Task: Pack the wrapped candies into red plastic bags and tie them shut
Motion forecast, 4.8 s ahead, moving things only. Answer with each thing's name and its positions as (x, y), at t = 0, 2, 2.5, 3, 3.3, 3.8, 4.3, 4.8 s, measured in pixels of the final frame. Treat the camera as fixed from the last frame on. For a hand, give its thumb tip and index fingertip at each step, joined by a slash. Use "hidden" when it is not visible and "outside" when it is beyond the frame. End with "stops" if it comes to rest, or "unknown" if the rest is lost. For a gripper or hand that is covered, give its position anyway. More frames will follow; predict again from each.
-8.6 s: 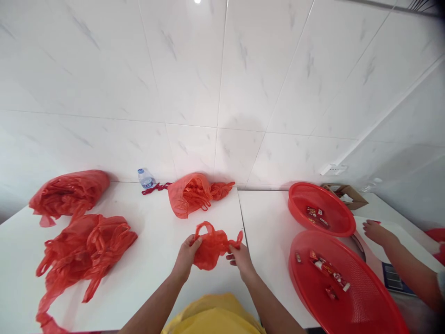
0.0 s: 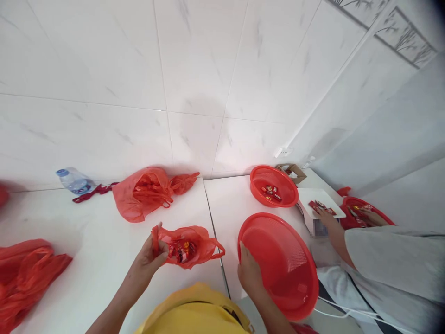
red plastic bag: (188, 247) hidden (180, 266) (179, 260) (175, 261) (173, 265) (177, 272) (172, 272)

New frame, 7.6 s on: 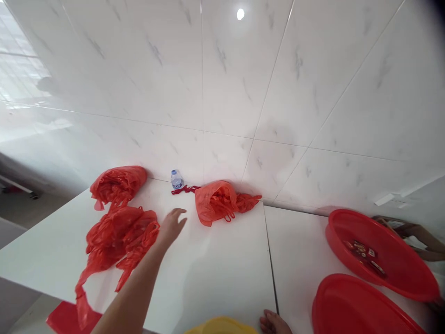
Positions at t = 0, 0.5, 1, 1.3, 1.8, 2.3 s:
red plastic bag: hidden (226, 204) (229, 236) (235, 270) (240, 259) (244, 278)
left hand: (184, 218)/(187, 213) (228, 214)/(227, 208) (226, 239)/(226, 241) (234, 273)/(233, 257) (204, 255)/(209, 252) (217, 256)/(213, 260)

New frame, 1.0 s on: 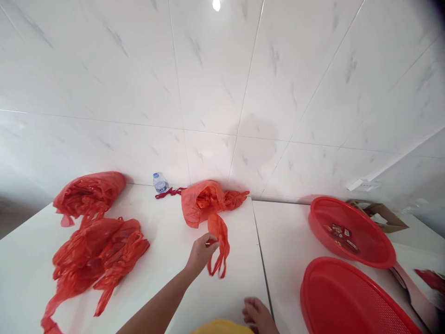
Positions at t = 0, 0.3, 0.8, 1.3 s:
red plastic bag: (218, 238) (226, 272) (230, 260) (236, 279)
left hand: (215, 242)/(216, 244) (225, 276)/(223, 259) (193, 262)/(198, 258) (207, 262)/(203, 266)

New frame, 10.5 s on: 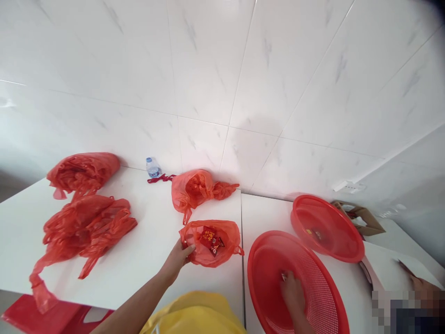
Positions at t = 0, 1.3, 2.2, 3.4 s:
red plastic bag: (211, 243) (209, 244) (208, 249) (208, 267)
red and white wrapped candy: (284, 276) (215, 250) hidden hidden
left hand: (197, 243)/(195, 237) (192, 245)/(190, 237) (171, 228)/(168, 229) (205, 248)/(208, 247)
right hand: (282, 277)/(283, 274) (239, 256)/(240, 251) (247, 228)/(249, 238) (199, 254)/(196, 250)

